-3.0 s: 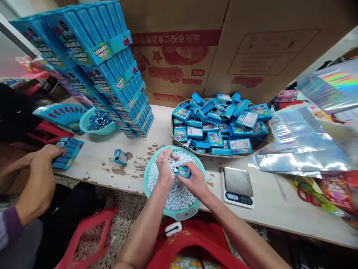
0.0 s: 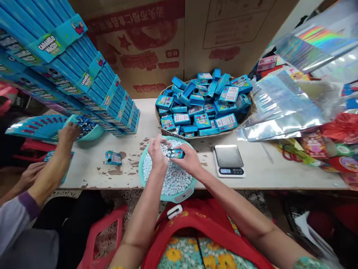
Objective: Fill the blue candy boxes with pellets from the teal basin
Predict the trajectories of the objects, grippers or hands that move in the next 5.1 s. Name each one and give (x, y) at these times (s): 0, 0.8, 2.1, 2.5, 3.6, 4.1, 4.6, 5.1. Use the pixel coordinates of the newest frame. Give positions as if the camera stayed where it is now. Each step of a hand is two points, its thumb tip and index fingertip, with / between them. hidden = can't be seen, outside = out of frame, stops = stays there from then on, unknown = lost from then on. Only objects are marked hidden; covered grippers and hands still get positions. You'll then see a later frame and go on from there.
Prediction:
blue candy box: (176, 154) (175, 156) (236, 149) (233, 151) stops
blue candy box: hidden hidden (184, 123) (187, 151) (184, 157) (175, 160) (178, 156) (177, 154)
left hand: (159, 137)/(160, 144) (166, 136)/(166, 146) (182, 127)/(178, 122) (179, 152)/(182, 150) (160, 150)/(160, 153) (157, 142)/(158, 146) (160, 138)/(162, 144) (165, 136)/(165, 140)
right hand: (170, 160)/(172, 153) (173, 159)/(174, 151) (234, 148)/(250, 137) (193, 160)/(201, 138) (181, 163)/(185, 154) (170, 166)/(171, 157) (172, 162)/(172, 153) (172, 160)/(174, 150)

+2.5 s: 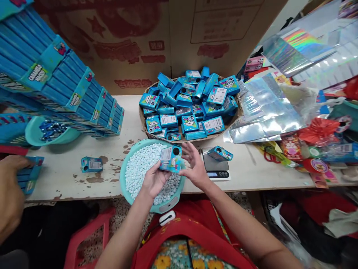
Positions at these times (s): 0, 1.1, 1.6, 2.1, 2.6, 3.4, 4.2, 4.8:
blue candy box: (171, 159) (170, 167) (160, 170) (162, 165) (160, 163) (162, 163) (173, 165) (161, 168)
left hand: (162, 161)/(166, 158) (143, 158)/(143, 161) (135, 153)/(137, 157) (139, 149)/(141, 155) (145, 146)/(145, 150) (145, 147)/(148, 150) (162, 156)/(160, 153) (139, 154)/(138, 156)
right hand: (176, 173)/(186, 146) (163, 175)/(169, 164) (153, 178)/(153, 168) (154, 174)/(155, 163) (154, 171)/(156, 160) (156, 170)/(158, 159) (169, 170)/(172, 160) (158, 173)/(159, 165)

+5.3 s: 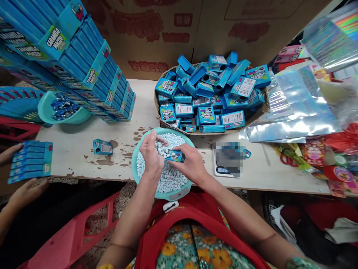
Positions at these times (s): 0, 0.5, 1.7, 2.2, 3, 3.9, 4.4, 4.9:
blue candy box: (236, 152) (236, 152) (236, 152) (239, 149) hidden (124, 136) stops
blue candy box: (174, 155) (177, 158) (190, 160) (241, 176) (233, 154) (234, 152) (211, 150) (177, 154)
left hand: (154, 133)/(158, 141) (161, 133)/(164, 140) (190, 135)/(188, 131) (239, 151)/(243, 147) unknown
right hand: (170, 162)/(172, 153) (173, 161)/(174, 152) (192, 166)/(196, 155) (246, 179)/(250, 173) (266, 168)/(264, 164) (232, 156)/(239, 151) (211, 156)/(216, 148) (174, 162)/(177, 151)

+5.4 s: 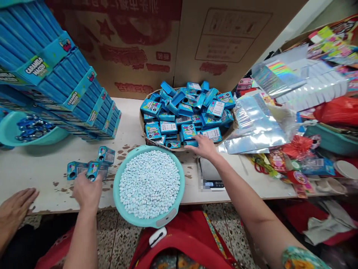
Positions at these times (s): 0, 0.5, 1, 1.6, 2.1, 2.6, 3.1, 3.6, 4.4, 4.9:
blue candy box: (192, 143) (196, 145) (202, 150) (202, 172) (201, 180) (190, 183) (186, 188) (159, 175) (157, 171) (158, 171)
left hand: (103, 172)/(90, 169) (135, 182)/(136, 179) (93, 177)/(94, 175) (155, 169)/(147, 164) (154, 165)/(152, 165) (148, 164)/(148, 165) (147, 165)/(147, 167) (140, 156)/(141, 162) (143, 150)/(146, 157) (143, 152)/(147, 157)
right hand: (187, 147)/(192, 138) (192, 151)/(192, 142) (198, 154)/(197, 150) (203, 179)/(206, 173) (202, 184)/(200, 174) (213, 168)/(184, 167) (191, 178)/(184, 172) (155, 182)/(157, 172) (155, 177)/(158, 166) (155, 177)/(158, 165)

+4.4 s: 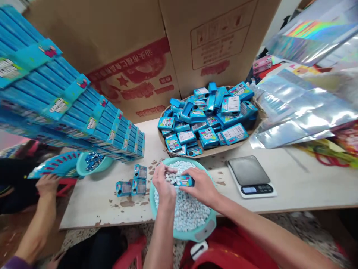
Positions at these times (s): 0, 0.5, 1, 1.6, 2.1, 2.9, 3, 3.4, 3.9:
blue candy box: (183, 181) (184, 180) (192, 180) (181, 186) (181, 179) (182, 179) (182, 178) (184, 178) (210, 170)
left hand: (164, 163)/(169, 169) (164, 165)/(169, 168) (183, 178)/(183, 174) (164, 171)/(163, 173) (161, 165)/(164, 171) (162, 165)/(167, 166) (164, 165)/(168, 166) (162, 167)/(170, 165) (185, 173)/(180, 170)
right hand: (181, 186)/(182, 176) (182, 186)/(182, 175) (190, 183)/(192, 174) (181, 191)/(181, 182) (178, 188)/(179, 178) (179, 185)/(178, 175) (179, 185)/(179, 175) (181, 186)/(181, 174) (209, 177)/(211, 166)

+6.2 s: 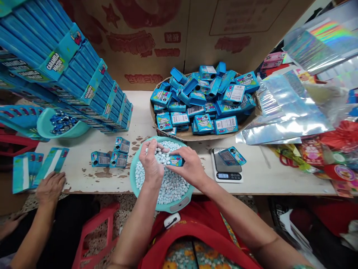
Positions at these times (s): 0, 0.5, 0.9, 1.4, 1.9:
blue candy box: (175, 161) (175, 160) (174, 159) (184, 160) (189, 159)
left hand: (155, 140)/(155, 146) (158, 140)/(159, 145) (159, 140)/(161, 143) (159, 142)/(160, 144) (171, 156)/(170, 157)
right hand: (166, 167)/(170, 156) (167, 167)/(170, 155) (167, 167)/(171, 153) (177, 167)/(182, 153) (183, 164)/(187, 154)

